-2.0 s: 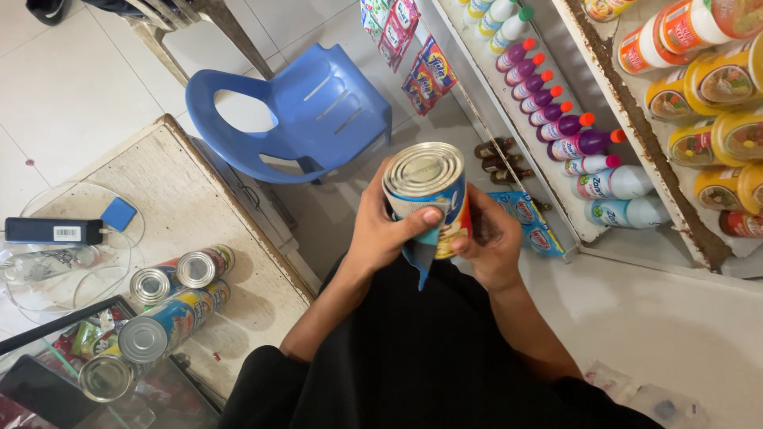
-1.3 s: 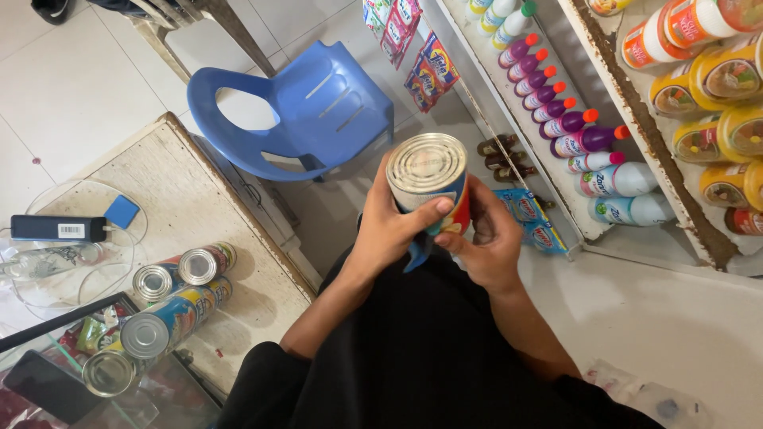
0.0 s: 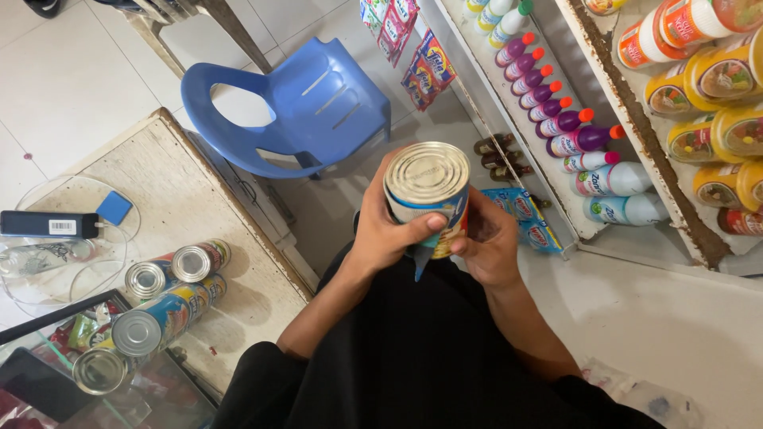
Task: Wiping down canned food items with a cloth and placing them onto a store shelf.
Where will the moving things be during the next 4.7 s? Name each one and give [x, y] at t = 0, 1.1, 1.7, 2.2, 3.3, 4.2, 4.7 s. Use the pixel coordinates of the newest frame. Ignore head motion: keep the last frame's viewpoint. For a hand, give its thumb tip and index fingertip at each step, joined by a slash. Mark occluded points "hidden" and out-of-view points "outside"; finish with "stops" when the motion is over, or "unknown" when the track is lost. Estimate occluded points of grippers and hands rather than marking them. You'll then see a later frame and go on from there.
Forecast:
blue and red Angel milk can: [430, 198] [435, 217] [436, 197] [437, 197] [432, 188] [434, 192] [429, 196]
grey and teal wiping cloth: [417, 234] [410, 247] [408, 228] [407, 226] [406, 211] [415, 231] [415, 228]
left hand: [446, 226]/[421, 151] [423, 242]/[440, 151] [432, 217]/[415, 136] [429, 214]/[416, 133] [448, 211]/[409, 132] [453, 219]/[423, 141] [450, 224]/[417, 136]
right hand: [444, 249]/[455, 188] [455, 271]/[452, 198] [422, 260]/[460, 193] [436, 254]/[459, 193] [410, 240]/[460, 175] [434, 249]/[454, 186] [430, 255]/[447, 190]

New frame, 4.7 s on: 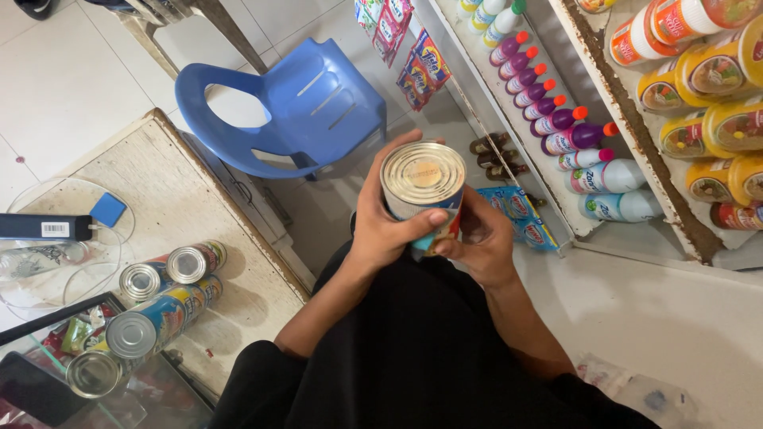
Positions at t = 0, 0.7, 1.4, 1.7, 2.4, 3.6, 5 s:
blue and red Angel milk can: [427, 194] [422, 187] [399, 181] [399, 158] [409, 86] [355, 170] [378, 177]
grey and teal wiping cloth: [412, 226] [405, 220] [373, 177] [373, 155] [405, 109] [348, 204] [370, 213]
left hand: [447, 222]/[414, 135] [441, 202]/[412, 134] [404, 164]/[375, 102] [389, 135]/[373, 85] [404, 84]/[370, 31] [365, 186]/[320, 124] [392, 171]/[356, 130]
right hand: [427, 254]/[444, 189] [411, 240]/[446, 181] [400, 237]/[417, 172] [403, 213]/[420, 147] [427, 146]/[435, 80] [370, 222]/[390, 150] [390, 221]/[405, 160]

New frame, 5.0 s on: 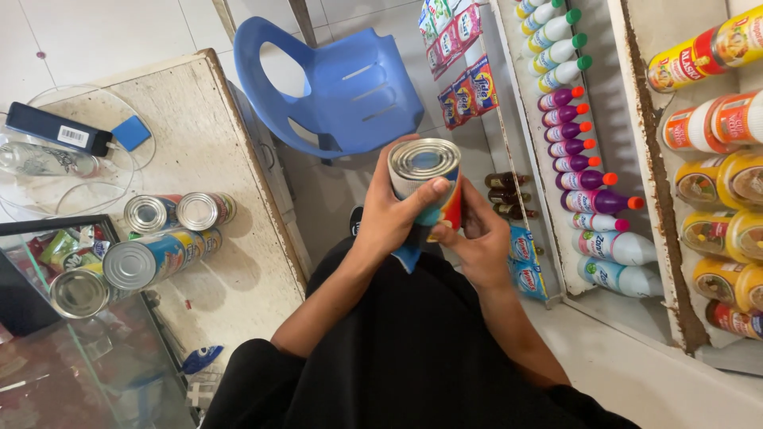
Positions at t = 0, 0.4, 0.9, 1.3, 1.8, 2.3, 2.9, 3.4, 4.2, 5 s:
blue and red Angel milk can: [428, 187] [441, 194] [448, 193] [444, 205] [443, 198] [446, 194] [450, 199] [450, 208] [457, 217] [464, 228]
grey and teal wiping cloth: [412, 219] [426, 218] [432, 209] [426, 222] [430, 219] [428, 212] [429, 221] [431, 223] [431, 227] [431, 232]
left hand: [452, 187]/[421, 135] [451, 177]/[438, 140] [468, 195]/[443, 139] [458, 197]/[448, 177] [464, 192]/[448, 165] [468, 198]/[446, 159] [461, 199]/[448, 169] [460, 190]/[450, 155] [453, 187]/[460, 177] [444, 210]/[469, 168]
right hand: [425, 232]/[455, 176] [448, 230]/[459, 186] [460, 223]/[467, 185] [469, 227]/[469, 188] [435, 254]/[458, 187] [425, 244]/[467, 183] [446, 255]/[465, 200] [455, 258]/[463, 200] [492, 245]/[460, 213] [504, 256]/[463, 223]

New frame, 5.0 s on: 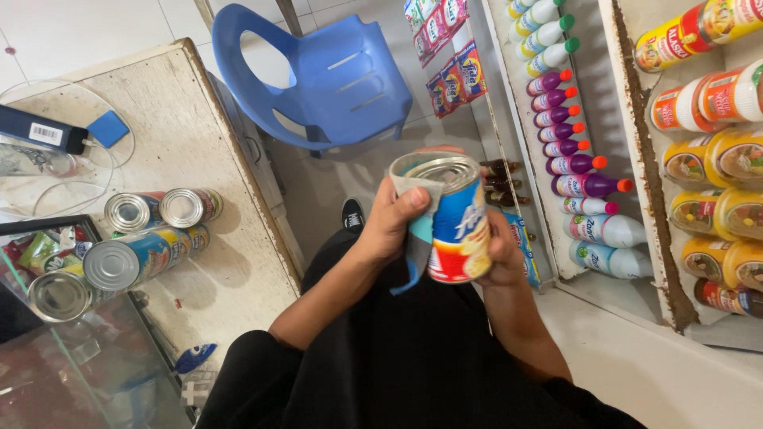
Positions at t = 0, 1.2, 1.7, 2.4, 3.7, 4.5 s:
blue and red Angel milk can: [451, 218] [425, 204] [413, 193] [414, 192] [410, 194] [403, 189]
grey and teal wiping cloth: [416, 223] [392, 219] [398, 228] [393, 219] [388, 219] [388, 215]
left hand: [427, 200]/[453, 157] [412, 185]/[424, 144] [430, 210]/[401, 134] [420, 206]/[402, 129] [403, 192]/[398, 129] [413, 194]/[397, 137]
right hand: [492, 246]/[451, 214] [467, 224]/[438, 200] [403, 246]/[440, 173] [436, 250]/[454, 181] [401, 255]/[431, 182] [396, 249]/[422, 177]

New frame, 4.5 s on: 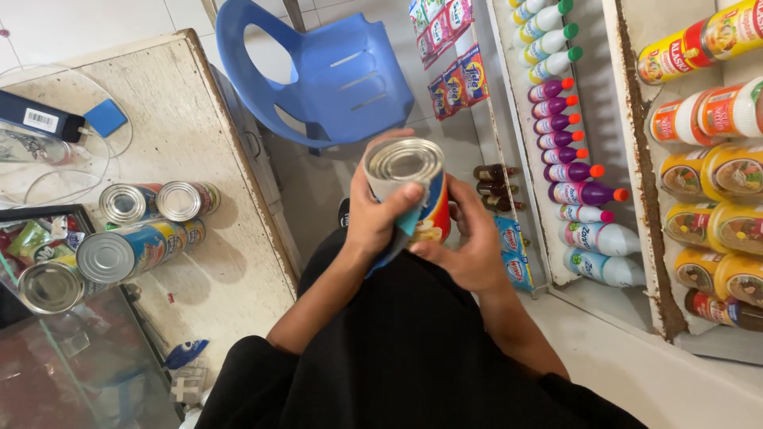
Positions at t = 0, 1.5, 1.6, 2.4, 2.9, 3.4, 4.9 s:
blue and red Angel milk can: [412, 191] [440, 230] [440, 231] [442, 212] [429, 206] [432, 203] [440, 201]
grey and teal wiping cloth: [397, 216] [411, 239] [412, 240] [412, 236] [401, 216] [403, 215] [413, 224]
left hand: [424, 196]/[409, 139] [435, 242]/[468, 172] [436, 241]/[467, 171] [451, 246]/[453, 158] [431, 203]/[443, 144] [423, 204]/[438, 143] [450, 222]/[448, 147]
right hand: [402, 250]/[430, 180] [453, 278]/[439, 221] [455, 278]/[437, 221] [437, 274]/[444, 211] [437, 250]/[430, 207] [417, 255]/[433, 203] [418, 256]/[450, 189]

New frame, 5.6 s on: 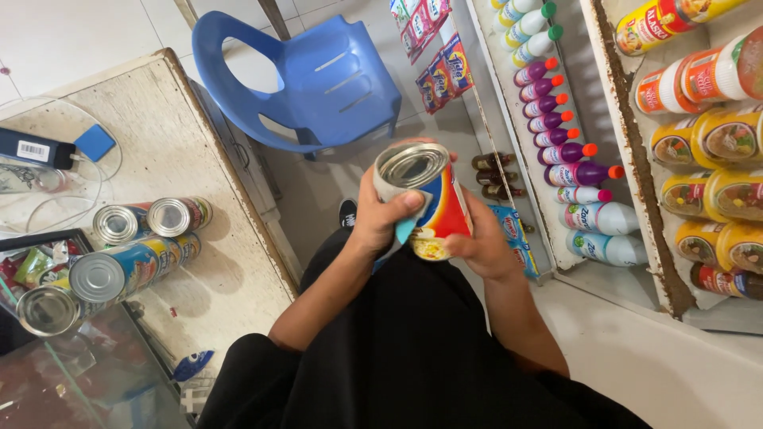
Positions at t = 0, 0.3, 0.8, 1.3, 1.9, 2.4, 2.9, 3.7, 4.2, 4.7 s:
blue and red Angel milk can: [429, 200] [431, 201] [436, 218] [422, 198] [420, 204] [426, 216] [432, 212] [441, 191] [445, 189] [442, 197]
grey and teal wiping cloth: [396, 216] [403, 223] [405, 229] [398, 223] [397, 214] [400, 220] [403, 219] [420, 190] [421, 189] [418, 183]
left hand: [423, 204]/[432, 141] [439, 223]/[430, 150] [430, 230]/[454, 156] [428, 208]/[419, 135] [417, 198]/[411, 131] [420, 204]/[417, 129] [405, 194]/[410, 129] [423, 178]/[421, 136] [437, 187]/[419, 128] [419, 178]/[433, 134]
right hand: [432, 247]/[430, 195] [410, 258]/[432, 203] [454, 259]/[436, 220] [403, 253]/[427, 200] [407, 256]/[430, 184] [436, 264]/[431, 206] [440, 261]/[435, 206] [448, 227]/[458, 174] [428, 229]/[452, 176] [455, 228]/[463, 175]

